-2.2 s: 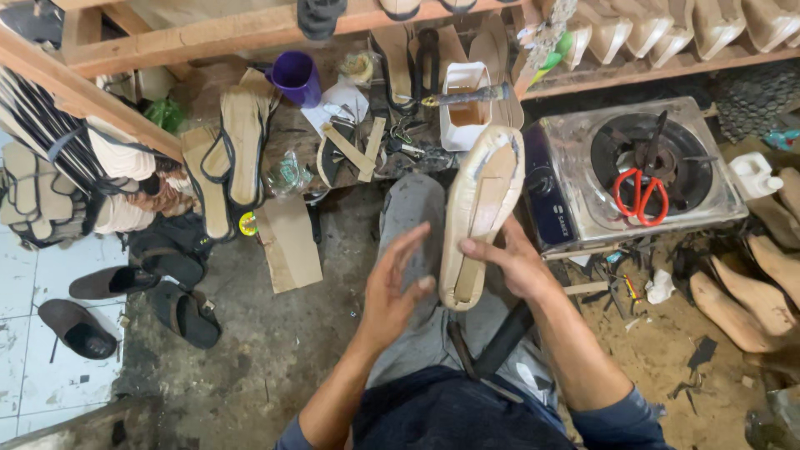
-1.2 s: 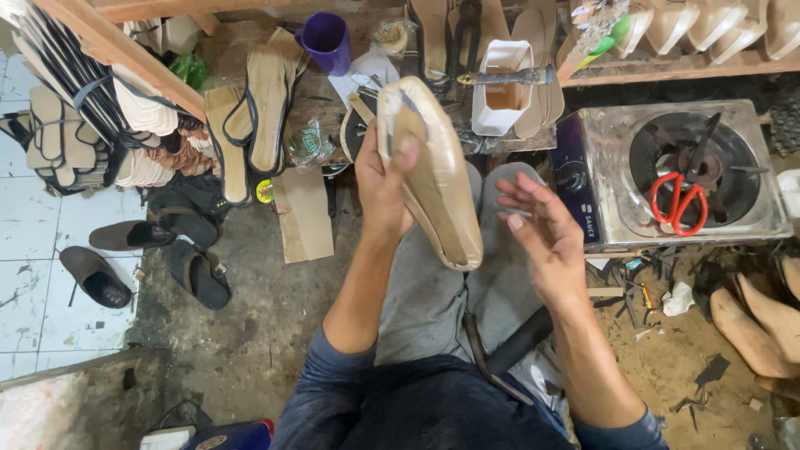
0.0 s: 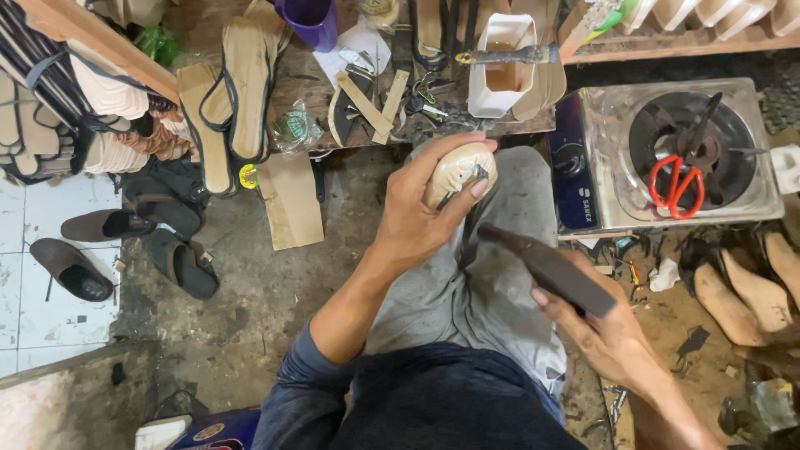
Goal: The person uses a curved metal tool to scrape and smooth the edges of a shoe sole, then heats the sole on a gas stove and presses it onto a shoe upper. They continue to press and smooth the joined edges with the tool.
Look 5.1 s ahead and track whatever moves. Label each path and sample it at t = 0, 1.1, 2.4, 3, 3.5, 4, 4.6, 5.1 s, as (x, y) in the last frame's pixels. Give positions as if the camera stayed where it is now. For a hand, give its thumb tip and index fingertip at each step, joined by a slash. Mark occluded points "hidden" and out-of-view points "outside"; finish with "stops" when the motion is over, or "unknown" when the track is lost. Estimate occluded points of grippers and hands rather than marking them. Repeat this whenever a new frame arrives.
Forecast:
beige shoe upper on a last: (460, 177) (456, 166) (449, 166) (420, 176) (426, 171) (470, 226) (461, 241) (461, 241)
curved metal hammer with black handle: (550, 273) (529, 246) (538, 183) (551, 257) (512, 367) stops
left hand: (483, 184)/(480, 136) (481, 178)/(484, 130) (483, 156)/(461, 96) (387, 136)/(417, 104) (437, 145)/(435, 87) (498, 171)/(491, 119) (307, 133)/(297, 111) (378, 57)/(374, 24)
right hand: (540, 305)/(537, 272) (526, 262)/(529, 239) (530, 207)/(522, 198) (517, 265)/(516, 230) (523, 349)/(524, 333) (542, 229)/(532, 232) (516, 233)/(539, 211) (506, 228)/(518, 213)

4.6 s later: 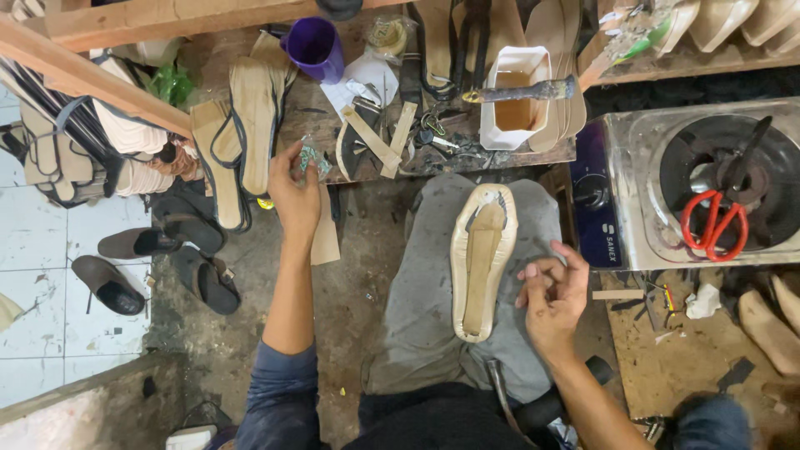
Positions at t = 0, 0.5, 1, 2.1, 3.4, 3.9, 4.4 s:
beige shoe upper on a last: (481, 261) (481, 261) (481, 261) (481, 261) (444, 206) (445, 194) (445, 190)
black rubber sole: hidden hidden outside (523, 247) (617, 270) (565, 236) (499, 233)
left hand: (314, 165)/(304, 144) (377, 102)/(371, 71) outside (500, 227)/(504, 213) (460, 235)/(435, 190) (454, 200)/(447, 140) (429, 186)/(452, 144)
right hand: (532, 272)/(557, 249) (520, 266)/(534, 251) (530, 260)/(547, 242) (531, 287)/(507, 255) (609, 270)/(610, 246) (565, 261)/(567, 236) (509, 257)/(501, 236)

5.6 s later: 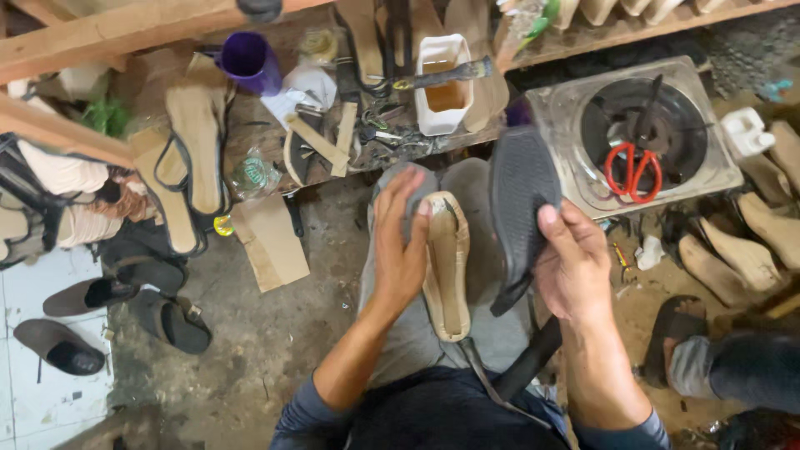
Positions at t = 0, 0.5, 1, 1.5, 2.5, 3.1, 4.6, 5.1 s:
black rubber sole: (522, 212) (396, 228) (335, 244) (324, 268) (684, 297) (767, 203) (751, 205) (753, 207)
red-handled scissors: (638, 153) (635, 151) (549, 188) (333, 110) (346, 120) stops
black stove knob: (527, 162) (527, 162) (527, 162) (527, 162) (515, 168) (517, 168) (517, 176) (514, 176)
left hand: (431, 210)/(427, 185) (397, 243)/(407, 235) (331, 254)/(343, 249) (310, 283)/(309, 265) (511, 170)/(503, 168) (516, 173)/(502, 172) (519, 180)/(505, 178) (521, 169)/(508, 181)
right hand: (545, 212)/(532, 196) (625, 176)/(642, 164) (558, 213)/(559, 161) (347, 127)/(343, 111) (687, 292)/(689, 283) (747, 169)/(779, 173) (733, 167)/(753, 173) (732, 170)/(759, 174)

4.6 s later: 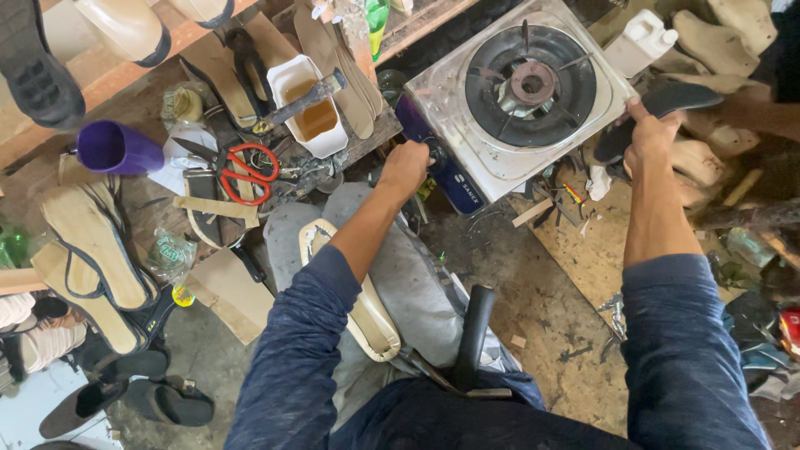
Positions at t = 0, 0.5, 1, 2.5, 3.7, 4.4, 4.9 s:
beige shoe upper on a last: (360, 300) (360, 300) (360, 300) (360, 300) (360, 300) (360, 300) (332, 289)
black rubber sole: (652, 115) (656, 115) (644, 123) (549, 0) (556, 50) outside (566, 4)
left hand: (435, 159)/(423, 162) (434, 148)/(426, 164) (434, 150)/(428, 167) (431, 154)/(417, 148) (526, 140)/(519, 103) (361, 233)/(340, 205) (323, 275)/(282, 228)
right hand: (625, 83)/(645, 82) (625, 86)/(651, 81) (643, 86)/(647, 86) (560, 36)/outside (550, 26)/outside (581, 21)/outside (558, 30)/outside

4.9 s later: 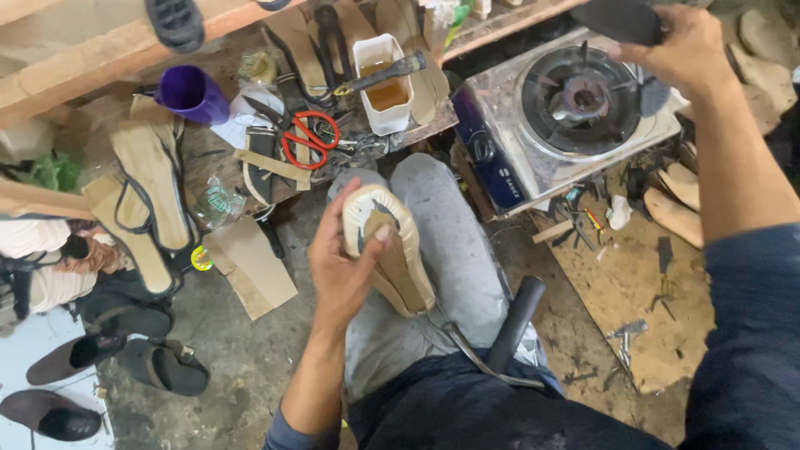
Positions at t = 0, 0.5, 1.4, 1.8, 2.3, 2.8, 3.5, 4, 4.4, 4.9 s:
beige shoe upper on a last: (390, 250) (313, 205) (310, 216) (327, 209) (325, 217) (290, 208) (313, 206) (314, 208) (312, 209) (305, 212)
black rubber sole: (628, 35) (669, 84) (634, 29) (591, 136) (428, 201) (367, 231) (364, 230) (363, 232) (359, 236) (353, 237)
left hand: (387, 233)/(354, 185) (295, 185)/(259, 144) (291, 204)/(265, 172) (309, 190)/(288, 153) (332, 193)/(315, 143) (317, 204)/(317, 153) (344, 200)/(321, 158) (337, 201)/(322, 164) (332, 202)/(321, 168) (325, 208)/(316, 176)
right hand: (617, 56)/(637, 27) (670, 119)/(725, 42) (629, 59)/(659, 16) (592, 172)/(615, 130) (438, 215)/(435, 194) (389, 222)/(382, 213) (386, 223)/(384, 220) (383, 225)/(381, 221) (380, 227)/(379, 226) (366, 230)/(369, 233)

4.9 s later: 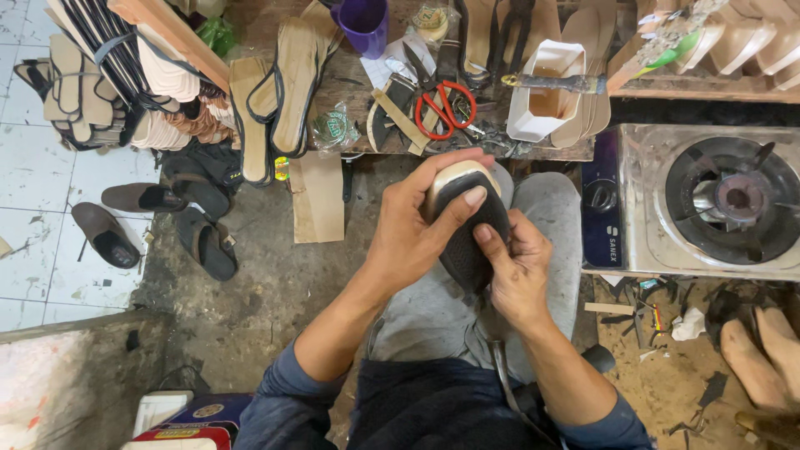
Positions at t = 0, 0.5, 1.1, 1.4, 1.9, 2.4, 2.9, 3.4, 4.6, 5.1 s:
beige shoe upper on a last: (460, 188) (430, 191) (429, 186) (428, 197) (427, 189) (475, 196) (487, 297) (489, 291) (489, 277) (492, 303)
black rubber sole: (471, 230) (413, 218) (413, 211) (405, 220) (411, 212) (468, 227) (506, 323) (495, 315) (494, 292) (494, 326)
left hand: (472, 192)/(478, 158) (393, 159)/(402, 132) (401, 170)/(398, 132) (405, 187)/(387, 141) (417, 201)/(392, 152) (441, 213)/(407, 178) (468, 358)/(457, 329) (489, 285)/(483, 265) (491, 262)/(479, 246) (512, 297)/(492, 261)
right hand: (478, 228)/(477, 232) (432, 239)/(427, 249) (431, 222)/(431, 240) (429, 236)/(431, 250) (433, 223)/(432, 235) (535, 280)/(528, 259) (522, 303)/(554, 267) (515, 293)/(528, 271) (508, 272)/(535, 230) (516, 311)/(563, 213)

